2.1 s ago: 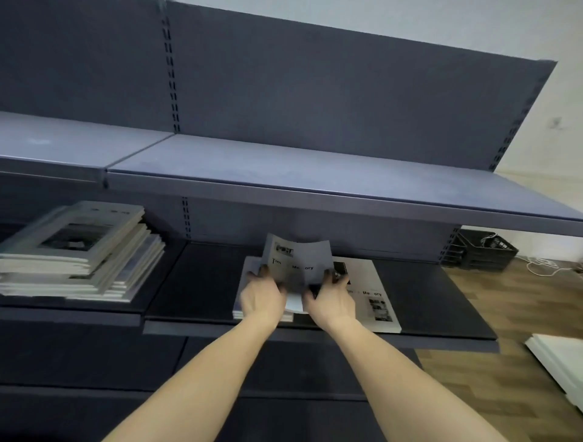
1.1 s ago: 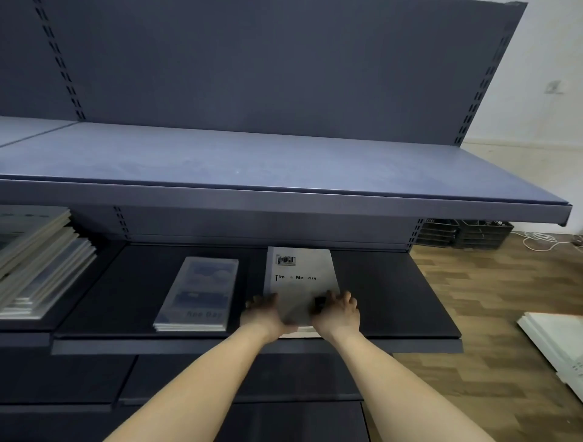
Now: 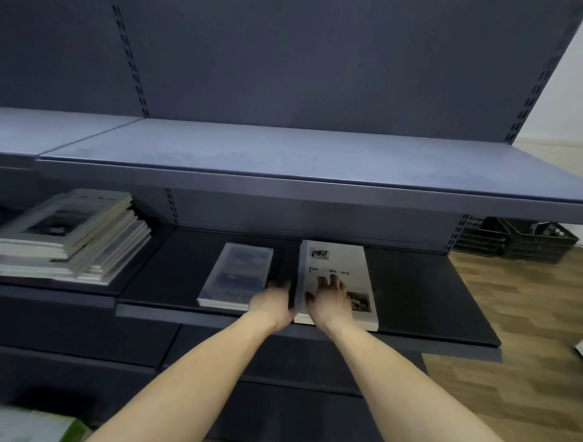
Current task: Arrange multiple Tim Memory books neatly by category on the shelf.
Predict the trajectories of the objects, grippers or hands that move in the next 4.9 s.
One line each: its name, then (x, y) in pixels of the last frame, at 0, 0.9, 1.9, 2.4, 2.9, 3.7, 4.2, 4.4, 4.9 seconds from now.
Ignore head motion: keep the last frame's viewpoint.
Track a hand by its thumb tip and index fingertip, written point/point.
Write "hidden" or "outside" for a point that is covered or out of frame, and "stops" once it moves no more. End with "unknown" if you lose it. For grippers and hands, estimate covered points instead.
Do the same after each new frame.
Tim Memory book with large landscape photo: (67, 217) (67, 217) (67, 217) (84, 224) (82, 230) (86, 223) (83, 239) (89, 251) (138, 267)
left hand: (297, 305)/(291, 291) (101, 299)/(89, 280) outside (15, 254)/(9, 226) (9, 260)/(8, 233) (20, 236)/(10, 228) (15, 243)/(13, 239) (17, 249)/(26, 238) (81, 266)/(87, 249)
right hand: (309, 290)/(320, 275) (124, 293)/(146, 271) (22, 234)/(48, 217) (35, 250)/(45, 227) (40, 264)/(40, 239) (65, 230)/(95, 223) (56, 244)/(101, 239) (66, 258)/(104, 254) (114, 278)/(151, 271)

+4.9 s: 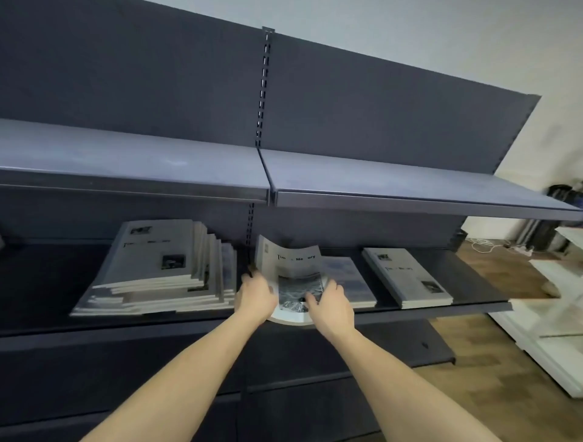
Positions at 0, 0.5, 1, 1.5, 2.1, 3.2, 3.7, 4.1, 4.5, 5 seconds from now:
Tim Memory book with large landscape photo: (291, 283) (362, 285) (404, 286) (409, 271) (403, 274) (401, 277) (401, 271) stops
left hand: (267, 286)/(252, 271) (351, 288)/(339, 281) (401, 289)/(387, 281) (405, 273)/(389, 258) (422, 280)/(389, 268) (418, 312)/(397, 278) (415, 302)/(401, 278) (376, 294)/(356, 274) (308, 307)/(280, 294) (211, 328)/(184, 314)
right hand: (309, 290)/(330, 281) (390, 294)/(404, 287) (436, 294)/(446, 288) (440, 278)/(450, 270) (437, 283)/(442, 273) (428, 307)/(437, 271) (429, 306)/(445, 269) (384, 292)/(381, 266) (320, 306)/(319, 273) (232, 313)/(236, 294)

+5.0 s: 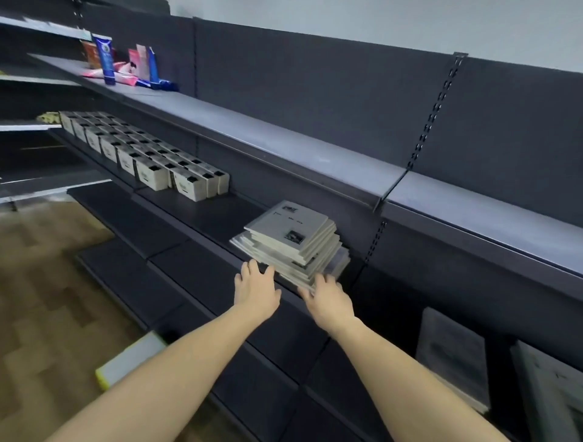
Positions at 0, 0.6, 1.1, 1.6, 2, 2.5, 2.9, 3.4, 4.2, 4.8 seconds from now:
bunch of white Tim Memory books with small corner photos: (288, 225) (288, 225) (299, 233) (301, 242) (296, 243) (295, 239) (297, 246) (314, 261) (355, 315) (464, 388)
left hand: (280, 286)/(271, 265) (272, 240)/(265, 218) (276, 241)/(278, 220) (272, 250)/(276, 227) (258, 231)/(268, 222) (262, 239)/(254, 229) (265, 240)/(260, 228) (276, 254)/(270, 235) (335, 324)/(327, 283) outside/(443, 366)
right hand: (300, 285)/(315, 277) (275, 242)/(295, 221) (274, 241)/(297, 228) (282, 255)/(298, 237) (288, 264)/(295, 237) (294, 251)/(302, 235) (301, 262)/(319, 243) (323, 278)/(328, 264) (314, 347)/(371, 330) outside/(514, 441)

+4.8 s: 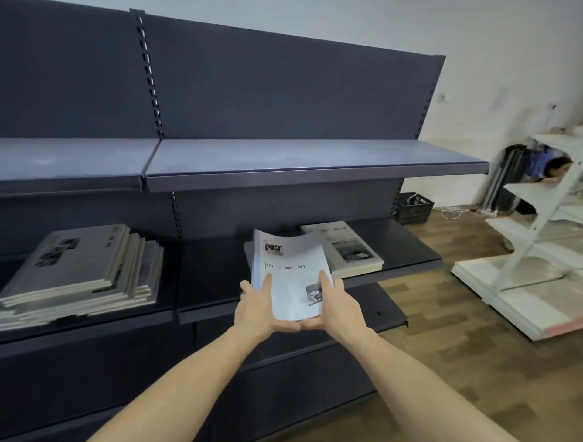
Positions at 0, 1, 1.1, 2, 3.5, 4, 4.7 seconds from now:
bunch of white Tim Memory books with small corner photos: (291, 276) (334, 249) (337, 248) (334, 248) (334, 248) (334, 248) (347, 243)
left hand: (302, 329)/(269, 274) (336, 272)/(320, 243) (344, 273)/(325, 243) (347, 276)/(331, 243) (348, 280)/(328, 243) (348, 281)/(328, 243) (310, 270)/(296, 257)
right hand: (294, 327)/(318, 283) (349, 271)/(361, 237) (355, 269)/(366, 238) (360, 269)/(367, 238) (360, 274)/(368, 235) (360, 276)/(367, 235) (325, 264)/(324, 244)

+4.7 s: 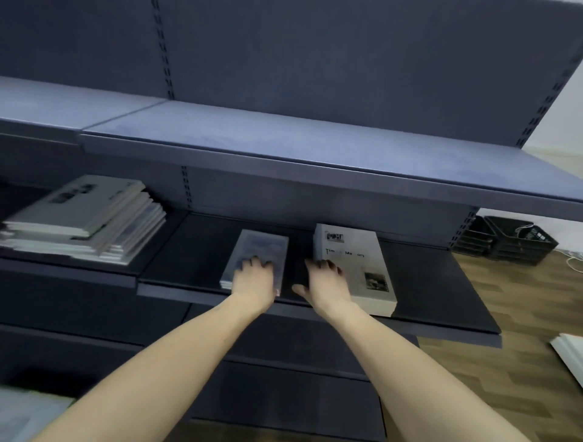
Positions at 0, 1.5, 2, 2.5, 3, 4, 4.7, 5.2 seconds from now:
Tim Memory book with photo collage: (76, 202) (76, 202) (86, 216) (91, 231) (150, 240) (317, 261) (343, 255) (342, 261)
left hand: (274, 287)/(266, 265) (42, 245)/(25, 211) (38, 252)/(38, 219) (17, 263)/(30, 230) (73, 265)/(85, 240) (269, 290)/(278, 260) (324, 273)/(326, 253) (333, 300)/(325, 260)
right hand: (294, 285)/(307, 260) (47, 240)/(72, 204) (62, 247)/(62, 229) (49, 273)/(78, 240) (106, 280)/(135, 249) (319, 308)/(340, 278) (358, 279)/(377, 265) (350, 299)/(378, 267)

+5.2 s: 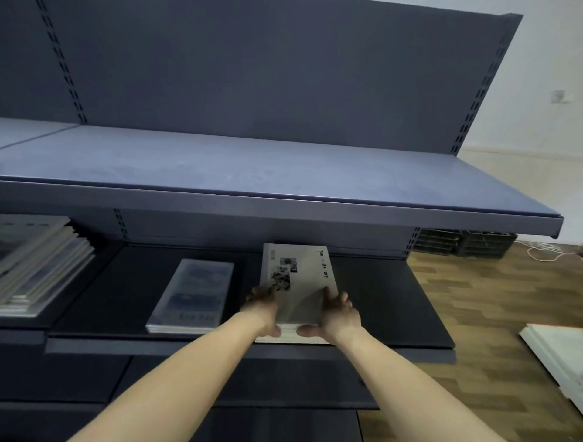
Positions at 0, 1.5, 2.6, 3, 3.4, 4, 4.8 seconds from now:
bunch of Tim Memory books with landscape photo cover: (20, 237) (20, 237) (20, 237) (28, 249) (35, 254) (47, 270) (38, 260)
left hand: (279, 333)/(272, 287) (81, 367)/(67, 327) outside outside outside outside outside
right hand: (296, 331)/(328, 290) (106, 343)/(135, 316) outside outside outside outside outside

